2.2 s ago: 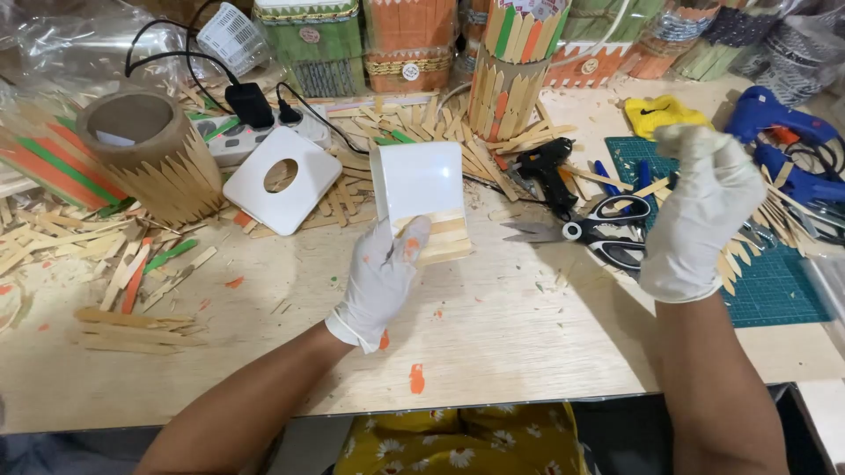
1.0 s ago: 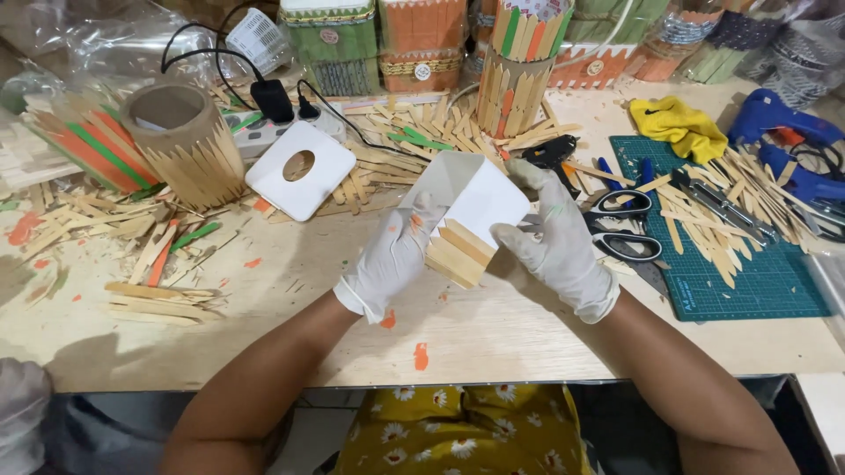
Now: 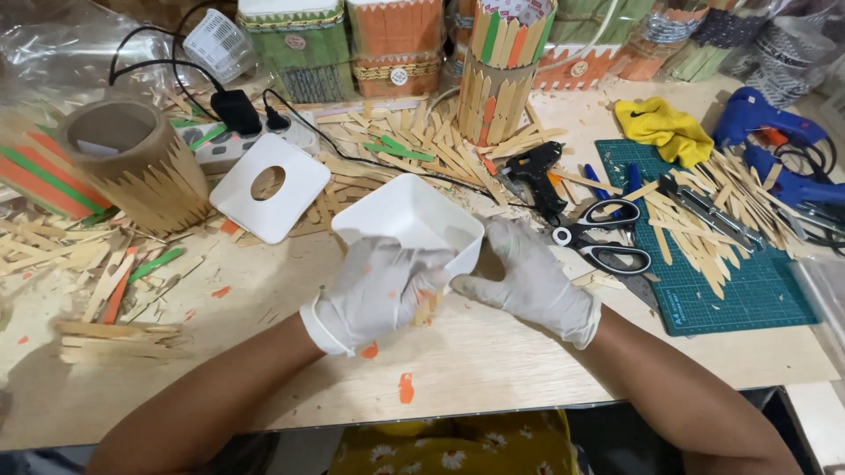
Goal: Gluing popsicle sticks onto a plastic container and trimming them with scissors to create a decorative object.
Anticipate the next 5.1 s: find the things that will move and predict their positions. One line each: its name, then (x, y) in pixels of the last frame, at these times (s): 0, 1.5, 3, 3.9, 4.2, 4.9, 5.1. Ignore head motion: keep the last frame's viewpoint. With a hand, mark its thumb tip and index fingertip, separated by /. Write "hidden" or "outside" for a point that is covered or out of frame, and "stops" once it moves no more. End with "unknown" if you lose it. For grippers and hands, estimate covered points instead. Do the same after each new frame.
white square plastic container: (409, 231) (392, 215) stops
green popsicle stick: (404, 149) (370, 132) (467, 258) (467, 215) (427, 193) (419, 199) (430, 191)
black and white scissors: (573, 236) (573, 236) (573, 236) (569, 239) (607, 241) (502, 218) (498, 215)
left hand: (446, 276)/(460, 259) (427, 323)/(456, 304) (471, 252)/(466, 247) (483, 218)/(484, 211) (449, 200)/(458, 184) (447, 192)/(447, 174) (455, 200)/(457, 183)
right hand: (461, 287)/(475, 235) (393, 140)/(392, 136) (465, 277)/(472, 275) (610, 262)/(607, 222) (639, 244)/(650, 212) (485, 274)/(501, 260) (494, 265)/(494, 265)

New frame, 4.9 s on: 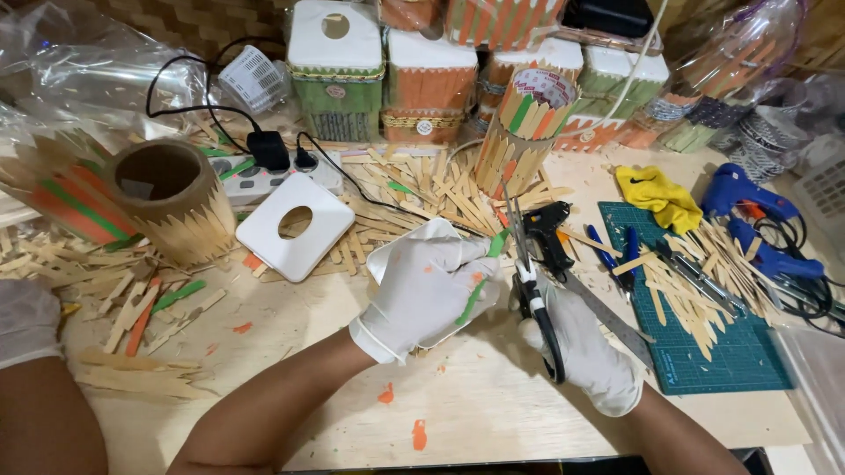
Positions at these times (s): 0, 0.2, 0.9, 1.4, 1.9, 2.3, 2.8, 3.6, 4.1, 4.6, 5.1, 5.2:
white square plastic container: (407, 257) (407, 257) (407, 257) (407, 257) (407, 257) (407, 257) (407, 257) (488, 260) (496, 257) (491, 258) stops
green popsicle stick: (481, 280) (489, 275) (499, 274) (499, 276) (486, 253) (485, 252) (525, 296) (527, 301) (511, 290) stops
black and white scissors: (527, 280) (529, 281) (525, 287) (528, 288) (543, 259) (548, 299) (553, 293) stops
left hand: (489, 260)/(488, 242) (495, 267)/(495, 250) (496, 274)/(503, 254) (502, 276)/(503, 256) (501, 246)/(494, 230) (494, 240)/(487, 216) (537, 302)/(529, 282) (482, 307)/(440, 275) (499, 296)/(507, 270) (476, 242)/(484, 253) (507, 275)/(507, 271) (492, 274)/(488, 282)
right hand: (511, 333)/(521, 315) (528, 331)/(518, 322) (526, 333)/(511, 326) (518, 337)/(527, 329) (533, 309)/(548, 297) (572, 348)/(590, 319) (522, 336)/(534, 324) (559, 331)/(563, 317) (536, 312)/(540, 305) (521, 307)/(527, 300) stops

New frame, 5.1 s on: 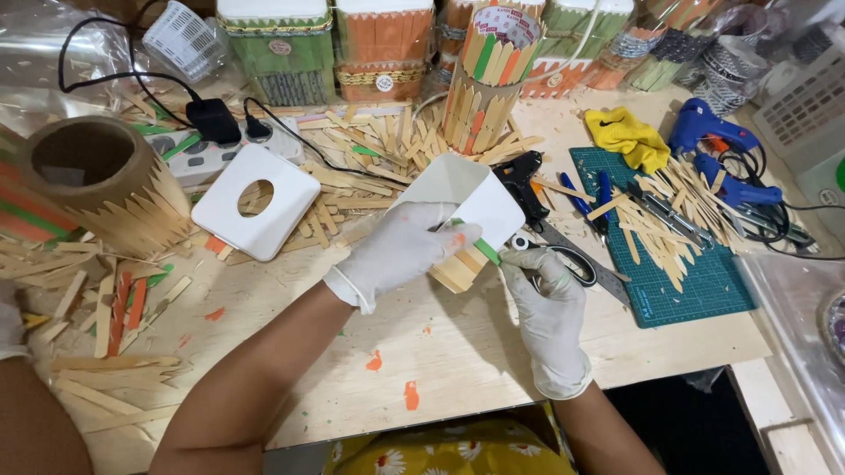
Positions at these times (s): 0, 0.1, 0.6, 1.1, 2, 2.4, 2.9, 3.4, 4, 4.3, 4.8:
white square plastic container: (462, 215) (461, 215) (432, 174) (368, 146) (396, 143) (410, 148) (418, 157) (395, 181) (364, 252) stops
green popsicle stick: (483, 247) (482, 248) (454, 194) (387, 124) (429, 150) (445, 168) (453, 175) (492, 171) (476, 215) (476, 233) (475, 232)
black and white scissors: (528, 244) (528, 244) (522, 248) (523, 244) (508, 265) (502, 264) (499, 266) (526, 265) (525, 299) (510, 312) (502, 316)
left hand: (482, 232)/(483, 228) (467, 234)/(464, 241) (438, 183)/(443, 186) (357, 137)/(358, 142) (401, 171)/(404, 165) (417, 187)/(413, 177) (439, 184)/(430, 169) (416, 215)/(400, 230) (410, 238)/(407, 219) (436, 251)/(458, 266) (449, 248)/(458, 262)
right hand: (495, 263)/(500, 257) (495, 263)/(498, 257) (536, 261)/(554, 241) (541, 284)/(556, 258) (486, 312)/(504, 296) (487, 314)/(500, 302) (481, 308)/(495, 300) (514, 305)/(523, 297) (518, 340)/(532, 331) (505, 355)/(515, 343) (509, 362)/(498, 344)

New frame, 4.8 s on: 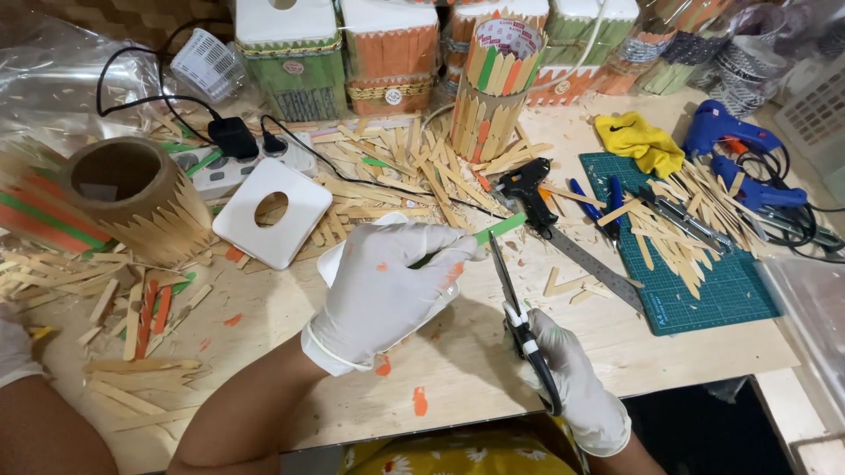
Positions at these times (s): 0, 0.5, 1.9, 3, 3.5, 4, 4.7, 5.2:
green popsicle stick: (483, 235) (504, 257) (515, 284) (515, 280) (510, 273) (466, 236) (427, 182) (433, 183)
black and white scissors: (516, 321) (522, 318) (527, 315) (527, 317) (523, 310) (535, 279) (555, 270) (555, 270)
black hot glue gun: (526, 186) (526, 186) (526, 186) (526, 186) (526, 186) (526, 186) (528, 179) (550, 161)
left hand: (458, 251)/(468, 264) (484, 273)/(495, 263) (487, 294)/(457, 311) (494, 288)/(461, 309) (483, 288)/(453, 289) (454, 228)/(477, 233) (433, 191)/(432, 176) (427, 189)/(442, 170)
right hand: (522, 365)/(512, 348) (523, 370)/(506, 338) (518, 378)/(524, 303) (523, 359)/(501, 347) (508, 352)/(514, 343) (528, 323)/(553, 300) (519, 205)/(550, 181) (547, 183)/(556, 175)

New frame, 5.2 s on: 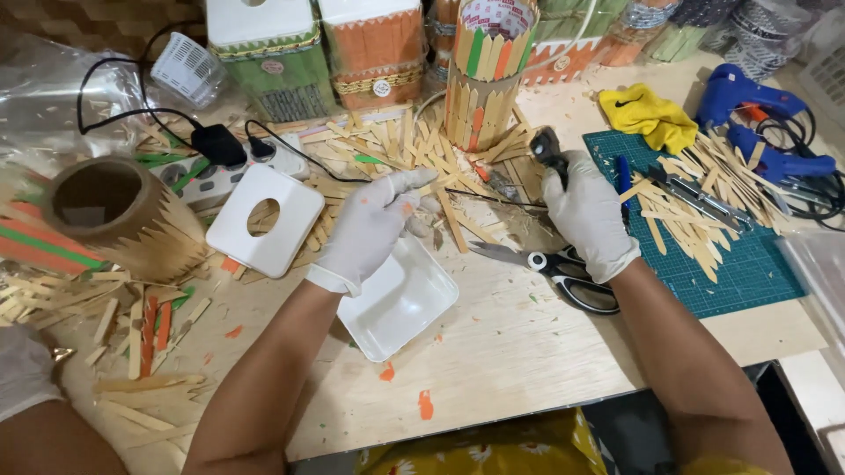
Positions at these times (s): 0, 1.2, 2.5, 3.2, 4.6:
green popsicle stick: (422, 189) (427, 197) (498, 325) (481, 290) (487, 296)
black hot glue gun: (549, 153) (518, 200) (499, 187) stops
utility knife: (695, 199) (695, 199) (695, 199) (695, 199) (677, 191)
left hand: (416, 196)/(432, 175) (430, 202)/(432, 198) (482, 349)/(507, 363) (479, 309)/(486, 307) (467, 315)/(490, 323)
right hand: (547, 176)/(557, 166) (517, 221)/(513, 227) (666, 196)/(658, 186) (637, 277)/(633, 262) (679, 205)/(691, 201)

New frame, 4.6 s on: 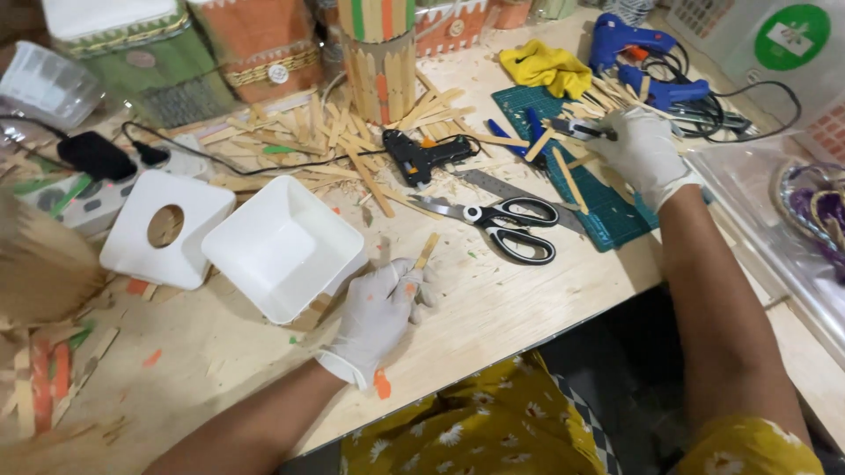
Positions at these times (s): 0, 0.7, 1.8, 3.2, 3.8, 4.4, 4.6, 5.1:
green popsicle stick: (422, 257) (422, 260) (413, 254) (431, 270) (439, 269) (443, 293) (435, 289) (430, 270)
utility knife: (585, 129) (573, 107) (447, 261) (452, 283) (465, 287) (509, 223) (602, 178) (467, 286)
left hand: (406, 281)/(431, 284) (410, 277)/(417, 302) (409, 276)/(416, 293) (425, 301)/(431, 318) (431, 302)/(444, 308) (423, 323)/(445, 334) (415, 315)/(441, 322) (419, 301)/(429, 324)
right hand: (589, 142)/(600, 137) (584, 121)/(575, 105) (444, 280)/(472, 255) (443, 297)/(469, 276) (460, 298)/(496, 285) (493, 215)/(537, 249) (603, 190)/(619, 212) (471, 303)/(503, 290)

